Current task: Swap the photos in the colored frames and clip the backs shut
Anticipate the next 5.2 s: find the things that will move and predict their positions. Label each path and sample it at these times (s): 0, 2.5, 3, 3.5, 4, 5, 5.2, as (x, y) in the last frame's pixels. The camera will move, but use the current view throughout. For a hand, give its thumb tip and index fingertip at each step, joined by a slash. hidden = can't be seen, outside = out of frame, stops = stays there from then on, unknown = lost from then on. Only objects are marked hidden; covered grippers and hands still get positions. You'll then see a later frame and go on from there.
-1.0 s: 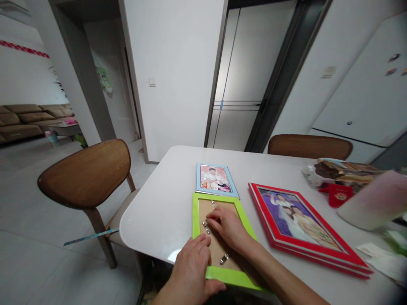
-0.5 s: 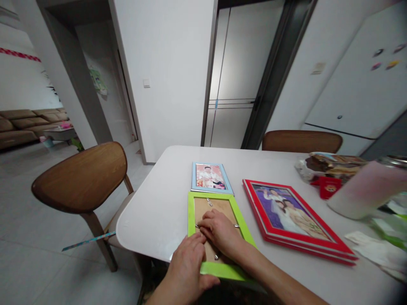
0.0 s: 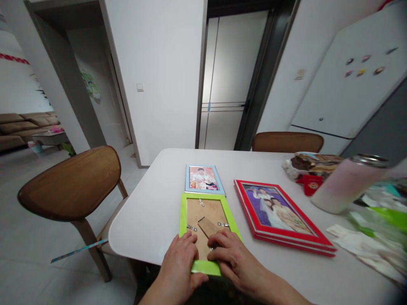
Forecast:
green picture frame: (207, 227) hidden (267, 182) (269, 192) stops
light blue picture frame: (203, 180) hidden hidden (209, 218) (210, 220) (212, 223) (212, 223)
brown backing board of the blue frame: hidden hidden hidden (230, 218) (210, 217) stops

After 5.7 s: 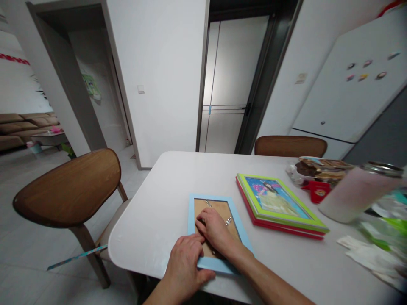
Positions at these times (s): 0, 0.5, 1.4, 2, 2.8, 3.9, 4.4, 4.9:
light blue picture frame: (216, 230) (216, 230) (218, 231) (225, 231) (222, 234) stops
brown backing board of the blue frame: (216, 227) (215, 229) (169, 222) (156, 224) stops
pink portrait photo with cream backing sheet: hidden hidden (217, 228) (221, 226) (185, 227) (223, 227) (220, 226) (216, 228)
left hand: (211, 275)/(208, 255) (213, 273)/(209, 255) (156, 222)/(153, 214) (195, 236)/(189, 214) (169, 241)/(168, 230) (209, 259)/(209, 235) (208, 260)/(216, 247) (188, 259)/(193, 236)
right hand: (200, 218)/(199, 220) (211, 207)/(209, 201) (236, 228)/(235, 217) (240, 226)/(233, 207) (238, 228)/(238, 217) (235, 222)/(231, 206) (234, 220)/(228, 207) (227, 220)/(229, 215)

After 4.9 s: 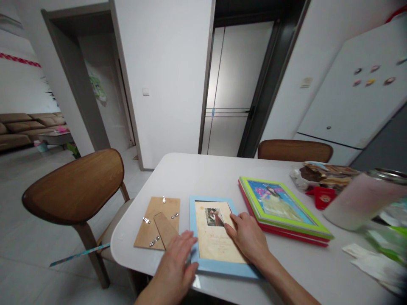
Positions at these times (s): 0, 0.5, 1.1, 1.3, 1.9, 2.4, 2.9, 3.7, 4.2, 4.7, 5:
light blue picture frame: (219, 233) (215, 233) (219, 234) (219, 234) (219, 234) (212, 226) (213, 228) (213, 227) (212, 231) (212, 232) (213, 235)
brown backing board of the blue frame: (160, 223) (160, 223) (159, 222) (161, 220) (218, 229) (213, 223) (213, 226) (212, 225) (209, 228) (209, 229) (211, 235)
left hand: (189, 260)/(195, 238) (200, 281)/(202, 255) (150, 248)/(149, 228) (156, 245)/(153, 222) (216, 260)/(212, 241) (208, 255)/(208, 253) (212, 272)/(207, 254) (210, 271)/(206, 257) (210, 276)/(206, 259) (214, 281)/(207, 250) (213, 283)/(207, 251)
right hand: (229, 223)/(231, 218) (226, 233)/(221, 226) (159, 248)/(162, 227) (171, 240)/(166, 223) (238, 253)/(228, 237) (225, 244)/(219, 234) (230, 224)/(224, 224) (214, 246)/(203, 237) (203, 223)/(197, 219) (206, 203)/(206, 205) (206, 201)/(206, 204)

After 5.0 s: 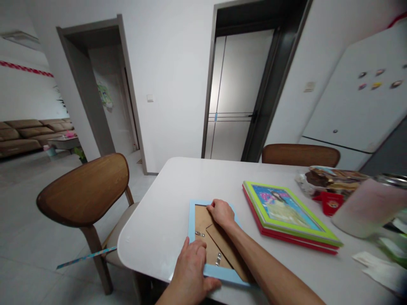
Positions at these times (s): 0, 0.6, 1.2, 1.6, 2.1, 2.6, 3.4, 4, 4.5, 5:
green picture frame: (287, 210) (287, 210) (300, 234) (229, 205) (215, 197) (215, 192) (215, 184) stops
light blue picture frame: (218, 240) (248, 206) (291, 203) (230, 185) (214, 178) (214, 178) (214, 183) (233, 261) (225, 254) (224, 252)
brown backing board of the blue frame: (216, 238) hidden hidden hidden hidden hidden hidden (233, 260) (224, 252) (222, 250)
pink portrait photo with cream backing sheet: hidden (248, 203) (291, 202) (229, 183) (214, 178) (214, 178) (214, 182) hidden hidden hidden
stacked red picture frames: (291, 241) (291, 241) (299, 241) (229, 212) (215, 202) stops
left hand: (218, 288)/(212, 256) (244, 223)/(221, 203) (277, 229)/(266, 205) (214, 196)/(210, 188) (201, 186)/(192, 178) (219, 179)/(219, 180) (204, 199)/(209, 206) outside/(268, 279) (219, 276)/(215, 245) (198, 255)/(198, 232)
right hand: (210, 205)/(210, 208) (258, 213)/(249, 207) (315, 210)/(304, 210) (247, 191)/(243, 190) (230, 186)/(239, 171) (236, 185)/(228, 185) (216, 203)/(212, 196) (258, 237)/(246, 220) (245, 246)/(239, 229) (230, 241)/(224, 235)

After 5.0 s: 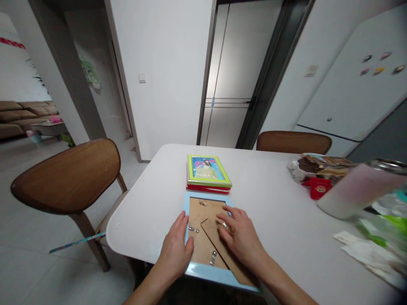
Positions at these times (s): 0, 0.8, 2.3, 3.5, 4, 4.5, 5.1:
light blue picture frame: (213, 235) (211, 232) (216, 233) (228, 236) (228, 242) stops
brown backing board of the blue frame: (212, 233) (210, 229) (157, 220) (150, 224) stops
pink portrait photo with cream backing sheet: hidden hidden (214, 230) (185, 226) (185, 217) (224, 228) (223, 229)
left hand: (188, 239)/(188, 217) (186, 238)/(188, 217) (144, 214)/(143, 216) (165, 242)/(165, 228) (185, 246)/(194, 220) (206, 246)/(198, 220) (212, 264)/(219, 246)
right hand: (219, 225)/(214, 219) (214, 262)/(209, 261) (238, 225)/(236, 210) (244, 222)/(244, 211) (203, 211)/(208, 192) (240, 217)/(236, 204) (241, 215)/(234, 201)

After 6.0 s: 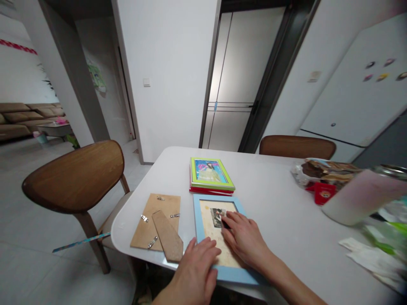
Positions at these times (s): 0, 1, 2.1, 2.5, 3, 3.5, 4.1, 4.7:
light blue picture frame: (226, 235) (226, 235) (232, 230) (228, 230) (225, 227) (221, 227) (222, 232) (283, 225)
brown backing board of the blue frame: (158, 222) (227, 234) (227, 229) (224, 227) (222, 225) (220, 225) (221, 232) (250, 214)
left hand: (209, 269)/(221, 252) (225, 270)/(218, 241) (225, 279)/(221, 259) (219, 276)/(216, 258) (215, 275)/(212, 259) (214, 275)/(213, 259) (223, 285)/(216, 253) (260, 274)/(243, 246)
right hand: (224, 229)/(218, 217) (253, 259)/(240, 241) (247, 229)/(237, 225) (236, 256)/(223, 247) (220, 237)/(209, 230) (206, 234)/(200, 229) (211, 198)/(214, 202) (247, 228)/(235, 218)

